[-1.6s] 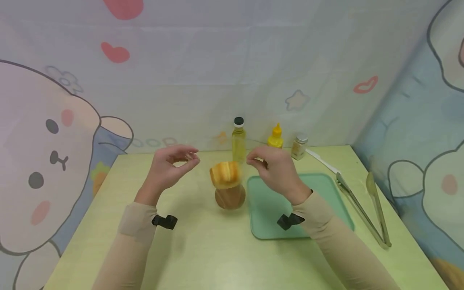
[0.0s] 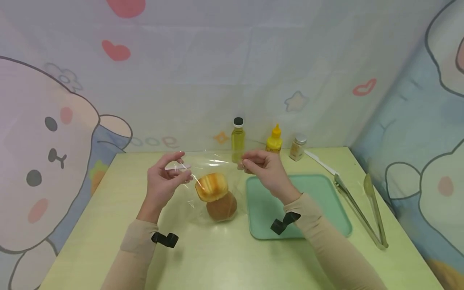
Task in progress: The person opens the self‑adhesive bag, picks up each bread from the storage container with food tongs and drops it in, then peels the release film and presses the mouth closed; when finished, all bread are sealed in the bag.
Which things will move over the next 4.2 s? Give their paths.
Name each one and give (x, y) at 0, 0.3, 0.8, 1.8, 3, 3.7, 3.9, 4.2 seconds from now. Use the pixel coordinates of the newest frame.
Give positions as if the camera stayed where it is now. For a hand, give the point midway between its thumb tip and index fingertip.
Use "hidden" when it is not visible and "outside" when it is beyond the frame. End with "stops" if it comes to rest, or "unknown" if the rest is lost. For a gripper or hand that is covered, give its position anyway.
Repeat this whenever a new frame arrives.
clear plastic bag with two breads: (216, 194) (216, 194) (218, 194) (226, 196) stops
thin clear release film strip: hidden hidden hidden hidden (230, 153) (228, 160) stops
left hand: (189, 163) (186, 158) (197, 152) (239, 155) (221, 146) (219, 155) (217, 157) (214, 158)

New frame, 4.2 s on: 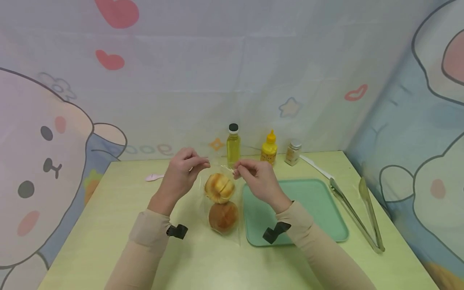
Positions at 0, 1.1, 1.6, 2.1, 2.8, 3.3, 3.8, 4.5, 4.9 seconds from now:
clear plastic bag with two breads: (221, 201) (222, 200) (223, 199) (222, 199) (222, 198) (222, 199) (223, 200) (212, 195) (215, 201)
thin clear release film strip: (220, 167) (198, 166) (173, 166) (146, 173) (144, 198) (144, 202) (144, 207) hidden hidden
left hand: (209, 164) (179, 161) (155, 162) (135, 165) (142, 184) (162, 181) (198, 162) (186, 169) (183, 169)

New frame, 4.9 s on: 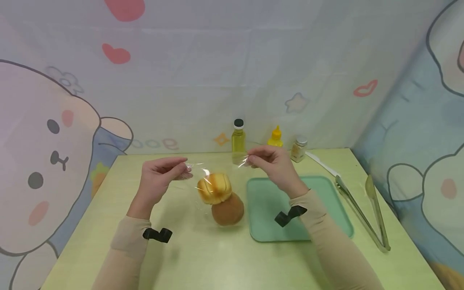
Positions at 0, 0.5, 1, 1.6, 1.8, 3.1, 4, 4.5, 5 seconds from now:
clear plastic bag with two breads: (220, 197) (218, 194) (218, 196) (220, 193) (219, 193) (215, 205) (212, 206) (217, 213) (218, 212)
left hand: (188, 164) (184, 169) (184, 168) (198, 170) (203, 168) (203, 174) (196, 170) (199, 173) (198, 178)
right hand: (246, 156) (250, 162) (252, 164) (247, 167) (244, 164) (233, 183) (240, 173) (237, 178) (237, 181)

